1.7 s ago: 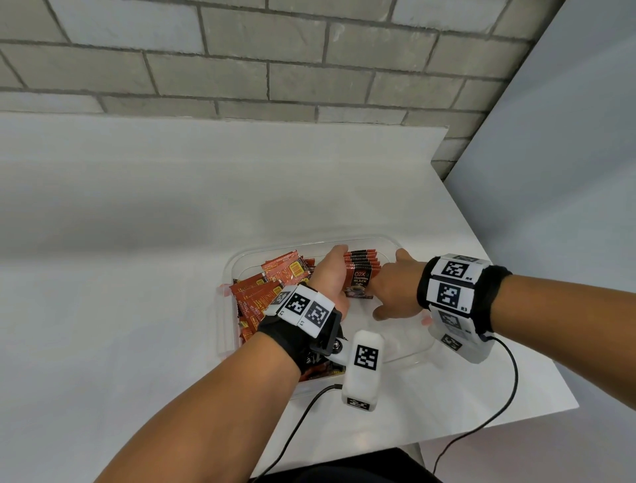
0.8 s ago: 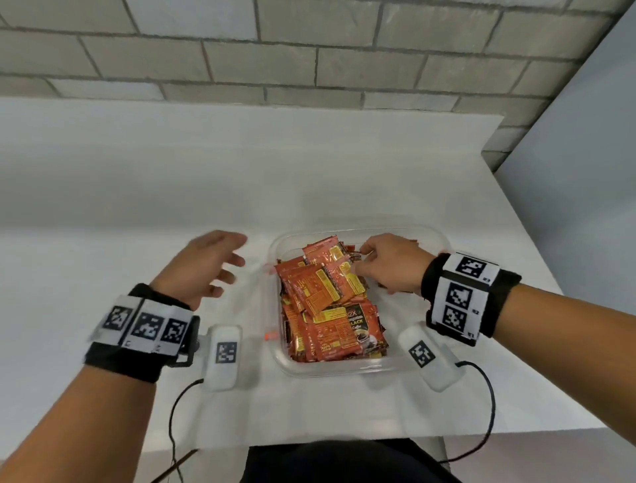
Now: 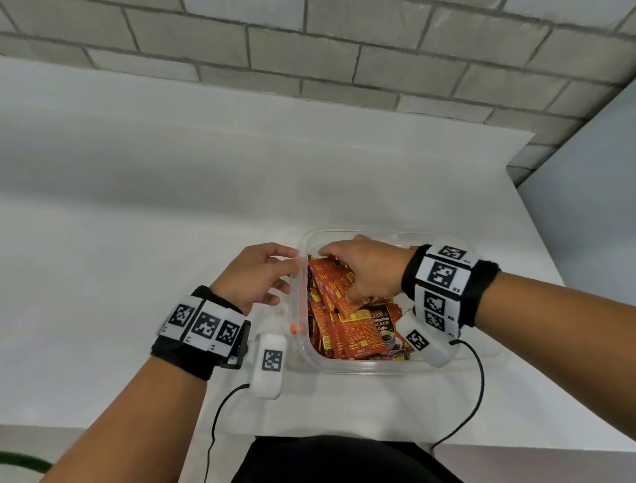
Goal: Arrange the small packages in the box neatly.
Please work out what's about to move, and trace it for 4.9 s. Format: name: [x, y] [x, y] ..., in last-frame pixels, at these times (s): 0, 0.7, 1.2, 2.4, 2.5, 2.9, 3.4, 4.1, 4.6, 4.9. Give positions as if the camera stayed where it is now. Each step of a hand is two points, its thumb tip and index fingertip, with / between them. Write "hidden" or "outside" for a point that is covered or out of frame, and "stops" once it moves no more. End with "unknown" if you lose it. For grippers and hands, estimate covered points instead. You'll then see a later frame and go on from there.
bunch of orange coffee sachets: [335, 281] [385, 255] [394, 219] [350, 300] [351, 301] [352, 317] [351, 329] [383, 265] [422, 240] [421, 243]
left hand: [305, 257]/[301, 252] [305, 256]/[299, 252] [305, 257]/[300, 253] [302, 257]/[298, 253] [302, 257]/[298, 253] [302, 256]/[298, 254] [302, 257]/[298, 253] [269, 213]/[273, 215] [429, 245]/[416, 233] [402, 260]/[408, 234]
right hand: [341, 301]/[318, 251] [381, 263]/[376, 254] [392, 231]/[391, 217] [349, 316]/[366, 297] [350, 319]/[366, 296] [355, 334]/[336, 294] [356, 346]/[337, 310] [378, 279]/[365, 253] [406, 255]/[380, 221] [403, 264]/[376, 198]

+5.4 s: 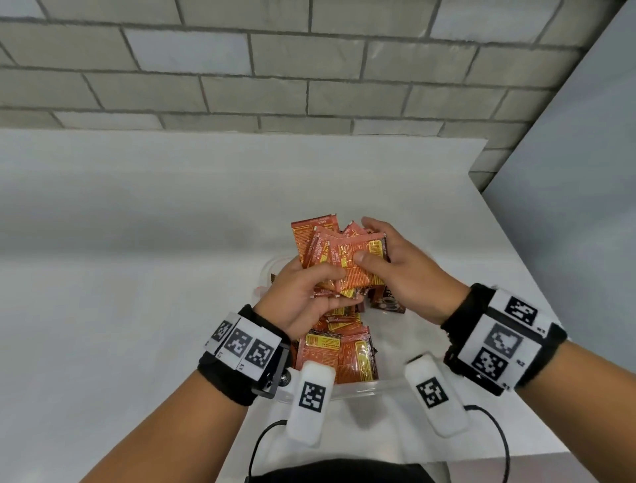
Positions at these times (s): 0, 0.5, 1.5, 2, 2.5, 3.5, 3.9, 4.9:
bunch of orange coffee sachets: [341, 256] [343, 264] [341, 261] [336, 254] [344, 257] [348, 255] [351, 256] [374, 259]
left hand: [350, 273]/[354, 253] [348, 277]/[369, 261] [364, 284]/[366, 259] [330, 248]/[337, 236] [349, 257]/[350, 239] [332, 260]/[341, 255] [348, 266]/[348, 247] [371, 274]/[375, 260]
right hand: [352, 250]/[357, 215] [357, 263]/[366, 209] [368, 275]/[365, 248] [373, 263]/[376, 249] [382, 255]/[381, 246] [383, 259]/[380, 239] [386, 258]/[376, 243] [399, 259]/[387, 246]

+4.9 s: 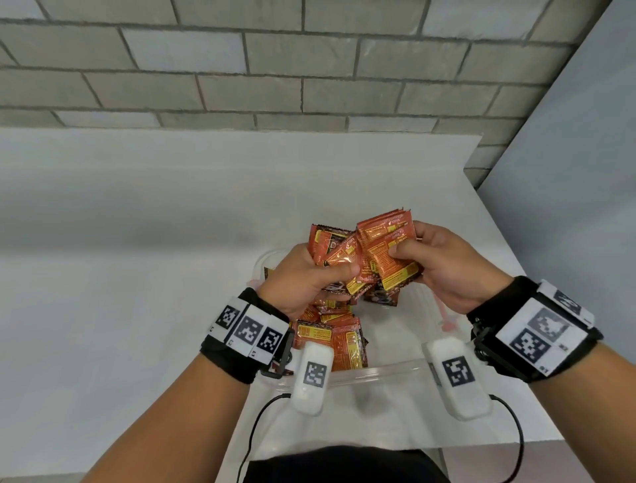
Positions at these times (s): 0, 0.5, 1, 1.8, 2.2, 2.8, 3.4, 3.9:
bunch of orange coffee sachets: [363, 251] [372, 248] [384, 250] [366, 257] [367, 269] [368, 266] [362, 266] [336, 269]
left hand: [359, 265]/[363, 251] [353, 248]/[368, 236] [356, 223]/[385, 235] [381, 258]/[395, 252] [389, 247]/[404, 249] [387, 256]/[402, 252] [368, 268]/[387, 256] [345, 260]/[353, 247]
right hand: [387, 250]/[375, 238] [391, 244]/[384, 228] [386, 244]/[379, 228] [354, 318]/[367, 176] [346, 322]/[352, 198] [350, 312]/[361, 195] [365, 256]/[375, 188] [394, 238]/[408, 226]

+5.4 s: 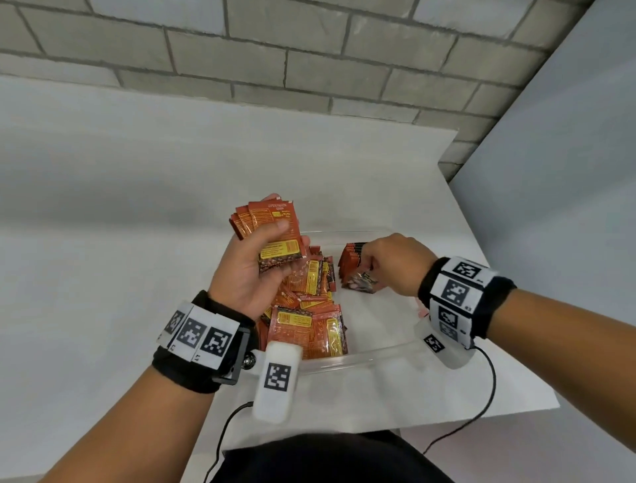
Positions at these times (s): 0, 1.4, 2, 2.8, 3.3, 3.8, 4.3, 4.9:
bunch of orange coffee sachets: [270, 232] [275, 229] [292, 236] [300, 244] [293, 232] [290, 233] [268, 229] [266, 229]
orange and black coffee sachet: hidden hidden hidden [335, 237] [336, 226] [333, 231] [369, 285] [357, 281]
left hand: [288, 226]/[289, 217] [294, 216]/[292, 208] [303, 234]/[306, 223] [310, 217]/[325, 221] [321, 227]/[325, 213] [322, 232]/[322, 211] [282, 220]/[288, 214] [284, 216]/[285, 214]
right hand: [377, 269]/[366, 268] [367, 257]/[361, 256] [354, 224]/[359, 221] [357, 243]/[362, 238] [348, 238]/[355, 237] [348, 232]/[344, 224] [373, 274]/[369, 267] [375, 267]/[367, 272]

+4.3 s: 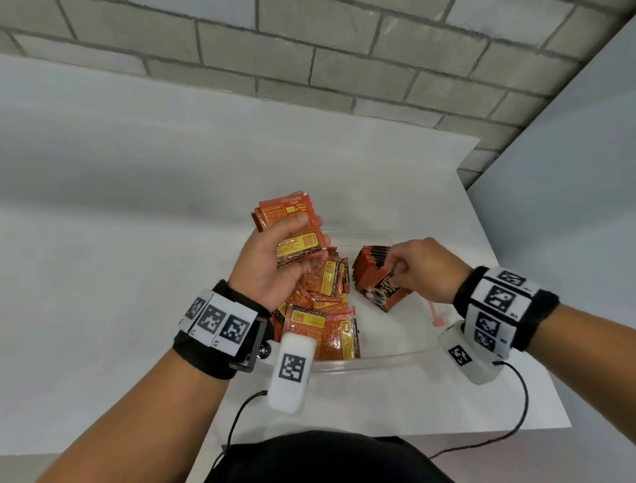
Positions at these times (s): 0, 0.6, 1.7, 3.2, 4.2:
bunch of orange coffee sachets: [291, 227] [289, 227] [305, 239] [326, 242] [296, 236]
orange and black coffee sachet: [386, 290] [374, 284] [378, 285] [378, 285] hidden
orange and black coffee sachet: hidden hidden hidden [378, 243] [380, 287]
left hand: [306, 219]/[312, 214] [308, 215]/[309, 213] [323, 236]/[330, 222] [353, 252]/[351, 215] [317, 225]/[318, 211]
right hand: [390, 279]/[386, 272] [391, 272]/[383, 276] [385, 229]/[394, 226] [389, 238]/[387, 234] [388, 283]/[389, 282]

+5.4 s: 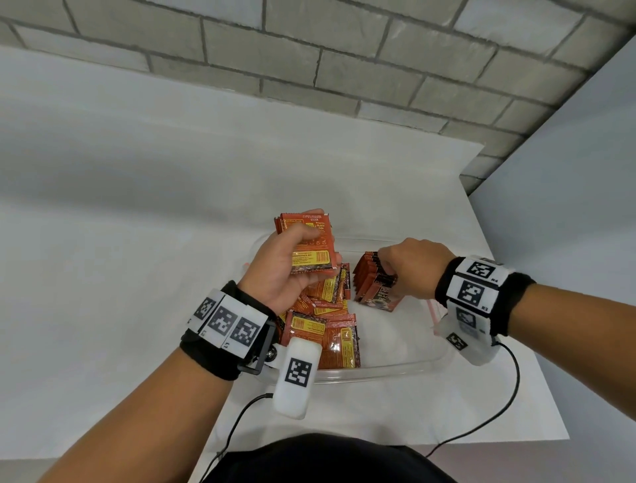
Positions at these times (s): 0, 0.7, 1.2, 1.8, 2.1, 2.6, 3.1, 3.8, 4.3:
bunch of orange coffee sachets: [307, 242] [336, 261] [320, 248] [327, 257] [311, 250] [308, 252] [311, 251] [313, 251] [353, 266]
orange and black coffee sachet: hidden [372, 253] [362, 250] [371, 244] [389, 293] [384, 298] [382, 300] [384, 300] [394, 305]
left hand: [321, 230]/[328, 227] [354, 229]/[369, 233] [349, 246]/[347, 211] [358, 261]/[358, 235] [331, 239]/[333, 215] [328, 241]/[331, 218] [330, 238]/[335, 217] [328, 233]/[333, 216] [368, 260]/[372, 235]
right hand: [389, 289]/[392, 270] [390, 242]/[395, 233] [390, 262]/[392, 248] [391, 253]/[395, 239] [405, 283]/[405, 277] [392, 295]/[390, 293] [393, 295]/[388, 289] [394, 289]/[391, 283] [374, 255]/[370, 238]

